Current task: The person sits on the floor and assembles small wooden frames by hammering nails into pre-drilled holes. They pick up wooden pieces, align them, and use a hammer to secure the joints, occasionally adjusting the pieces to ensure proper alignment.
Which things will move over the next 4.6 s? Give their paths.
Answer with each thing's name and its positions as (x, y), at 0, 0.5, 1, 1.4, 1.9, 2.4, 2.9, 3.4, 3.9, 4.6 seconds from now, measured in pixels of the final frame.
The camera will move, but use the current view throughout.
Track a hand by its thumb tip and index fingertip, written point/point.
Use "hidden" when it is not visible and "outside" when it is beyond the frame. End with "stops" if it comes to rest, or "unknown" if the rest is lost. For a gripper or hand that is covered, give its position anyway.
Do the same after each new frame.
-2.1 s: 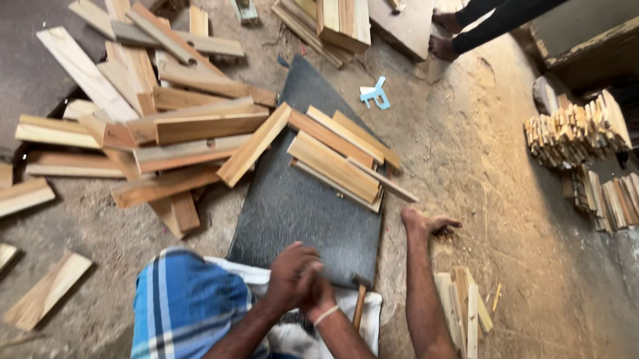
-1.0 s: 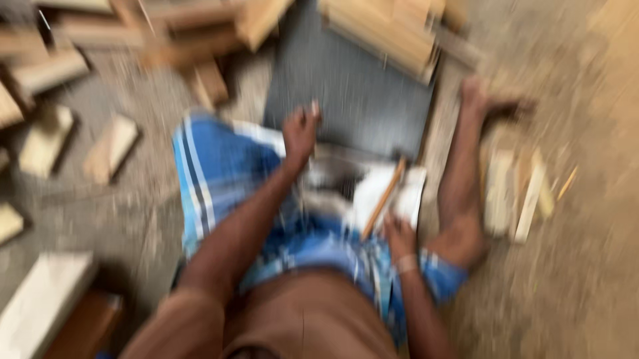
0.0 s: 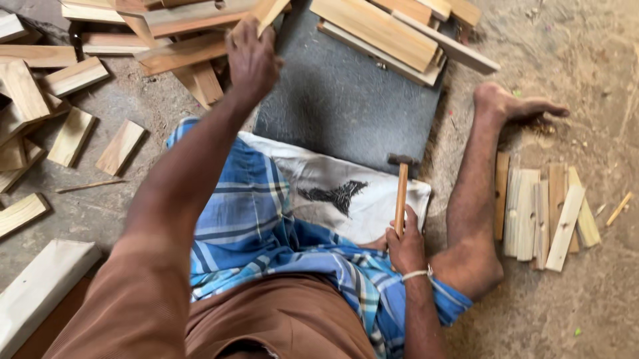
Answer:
wooden-handled hammer: (401, 194) (406, 179) (417, 157) (418, 160) (413, 174) (401, 194) (366, 192) (376, 197) (374, 199) (386, 187)
tan wooden slat: (262, 16) hidden hidden hidden hidden hidden outside stops
yellowish wooden slat: (374, 32) (374, 32) (398, 34) (302, 61) (388, 110) (291, 117) stops
right hand: (390, 231)/(406, 205) (389, 228)/(405, 202) (389, 214)/(407, 193) (383, 216)/(401, 194) (385, 217)/(403, 194) (390, 205)/(390, 194) (361, 205)/(359, 207) (367, 207)/(364, 205) (364, 210)/(362, 207) (369, 204)/(365, 201)

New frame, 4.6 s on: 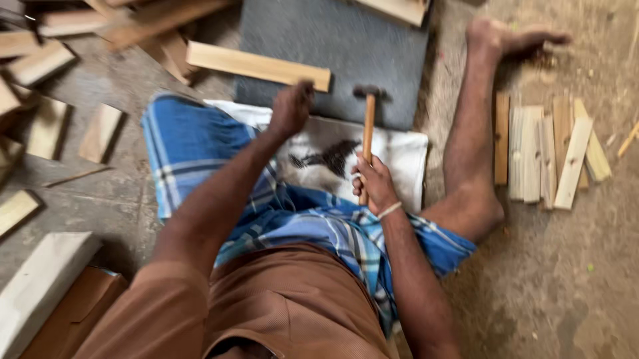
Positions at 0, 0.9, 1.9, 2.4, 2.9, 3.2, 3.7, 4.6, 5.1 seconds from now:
wooden-handled hammer: (368, 135) (352, 92) (390, 121) (364, 122) (379, 110) (359, 103) (368, 120) (398, 93) (392, 126)
yellowish wooden slat: (260, 67) (246, 54) (245, 22) (263, 82) (263, 82) (263, 82) (256, 74) (251, 61) (249, 82)
left hand: (308, 98)/(312, 87) (320, 68)/(321, 43) outside (322, 127)/(322, 115) (326, 160)/(333, 145) (320, 127)/(323, 119) (322, 64)/(324, 45) (314, 59)/(315, 34) (288, 89)/(305, 75)
right hand: (361, 158)/(357, 156) (358, 132)/(369, 122) (376, 147)/(374, 158) (360, 151)/(359, 158) (368, 141)/(366, 148) (358, 140)/(358, 153) (362, 148)/(357, 147) (378, 141)/(388, 130) (383, 160)/(385, 162)

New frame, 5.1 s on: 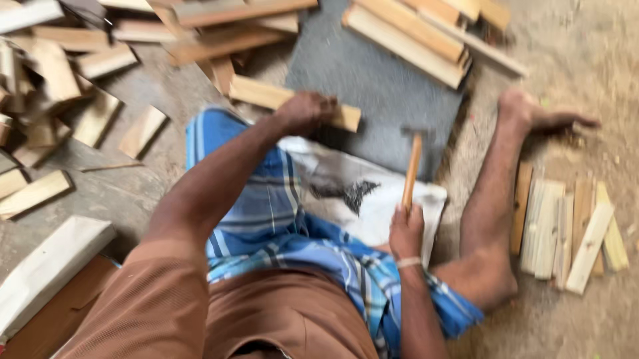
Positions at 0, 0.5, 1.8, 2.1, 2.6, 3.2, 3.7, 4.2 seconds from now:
wooden-handled hammer: (411, 172) (414, 186) (402, 176) (379, 177) (382, 186) (386, 182) (387, 171) (383, 153)
yellowish wooden slat: (292, 102) hidden hidden hidden outside stops
pale wooden slat: (404, 48) (404, 48) (404, 48) (404, 48) (404, 48) (286, 130) (306, 108) (309, 105)
left hand: (320, 116)/(339, 107) (247, 14)/outside (326, 178)/(342, 166) (352, 201)/(354, 197) (345, 206)/(355, 195) (342, 136)/(348, 128) (350, 120)/(359, 110) (358, 122)/(365, 108)
right hand: (396, 202)/(397, 204) (397, 211)/(394, 216) (388, 201)/(385, 208) (371, 205)/(371, 216) (374, 210)/(376, 219) (375, 203)/(374, 211) (376, 200)/(373, 206) (381, 192)/(394, 188)

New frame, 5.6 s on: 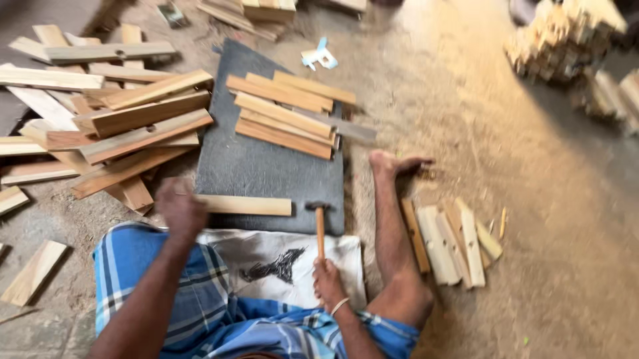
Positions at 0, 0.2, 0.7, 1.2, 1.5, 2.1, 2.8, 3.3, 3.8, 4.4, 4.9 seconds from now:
wooden-handled hammer: (321, 234) (301, 241) (293, 240) (306, 240) (306, 239) (307, 242) (303, 240) (297, 222) (322, 240) (326, 250) (323, 244)
pale wooden slat: (235, 205) (205, 214) (205, 214) (205, 214) (205, 214) (205, 214) (204, 212) (196, 207) (200, 211) (144, 179) (95, 150)
left hand: (205, 204)/(191, 186) (267, 257)/(270, 245) (267, 270)/(273, 263) (263, 273)/(274, 264) (268, 272)/(274, 257) (265, 265)/(272, 256) (255, 213)/(257, 203) (262, 210)/(261, 199) (251, 208)/(251, 187) (206, 193)/(216, 177) (289, 161)/(283, 131)
right hand: (315, 261)/(314, 270) (300, 265)/(301, 273) (292, 265)/(295, 274) (302, 264)/(304, 273) (303, 266)/(304, 273) (302, 265)/(304, 273) (301, 265)/(299, 271) (299, 256)/(306, 251) (303, 263)/(310, 258) (323, 278)/(323, 286) (310, 274)/(313, 277)

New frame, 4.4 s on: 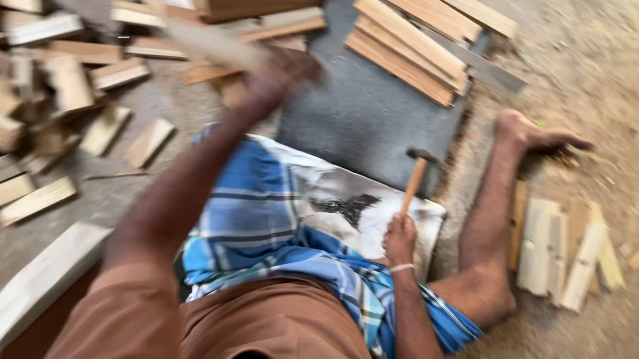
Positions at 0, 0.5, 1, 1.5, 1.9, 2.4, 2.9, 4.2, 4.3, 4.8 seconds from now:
wooden-handled hammer: (411, 187) (410, 180) (406, 175) (409, 189) (415, 191) (384, 190) (400, 183) (408, 159) (393, 160) (387, 158)
pale wooden slat: (240, 52) (196, 5) outside outside outside outside hidden hidden hidden hidden
peach-toned wooden slat: (409, 38) outside (405, 70) (335, 146) (320, 143) (320, 143) (320, 143) (317, 109) stops
light brown wooden slat: (404, 52) (404, 52) (415, 84) (379, 93) stops
left hand: (300, 85)/(315, 68) (406, 67)/(412, 22) (375, 92)/(394, 73) (325, 138)/(339, 124) (343, 215)/(356, 201) (341, 215)/(346, 209) (339, 142)/(343, 131) (364, 123)/(370, 115) (364, 122)/(368, 114) (354, 120)/(363, 101)
right hand: (398, 214)/(395, 222) (385, 206)/(387, 210) (381, 202)/(383, 203) (390, 210)/(389, 214) (401, 213)/(393, 217) (372, 217)/(371, 224) (385, 208)/(385, 216) (397, 198)/(403, 197) (389, 197)/(400, 195) (390, 195)/(402, 195)

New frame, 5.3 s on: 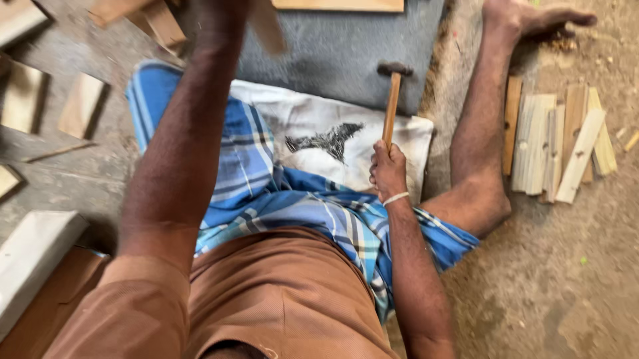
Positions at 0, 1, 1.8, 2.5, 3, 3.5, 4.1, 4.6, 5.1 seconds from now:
wooden-handled hammer: (390, 110) (379, 122) (374, 110) (398, 112) (396, 128) (397, 117) (395, 122) (369, 122) (377, 120)
peach-toned wooden slat: (264, 22) (262, 61) (250, 56) (253, 64) (239, 36) hidden hidden hidden hidden
light brown wooden slat: (334, 5) (334, 5) (334, 5) (334, 5) (334, 5) (334, 5) (291, 71) (272, 66) (272, 66)
left hand: (283, 26)/outside (323, 134)/(327, 131) (330, 72)/(333, 55) (311, 67)/(320, 43) (279, 46)/(305, 41) (318, 19)/outside (260, 72)/(262, 58) (334, 150)/(339, 147) (326, 96)/(332, 98)
right hand: (378, 143)/(375, 154) (368, 157)/(369, 165) (368, 148)/(371, 154) (369, 157)/(377, 152) (387, 162)/(383, 170) (380, 150)/(377, 159) (380, 152)/(377, 164) (361, 156)/(361, 165) (365, 153)/(365, 160)

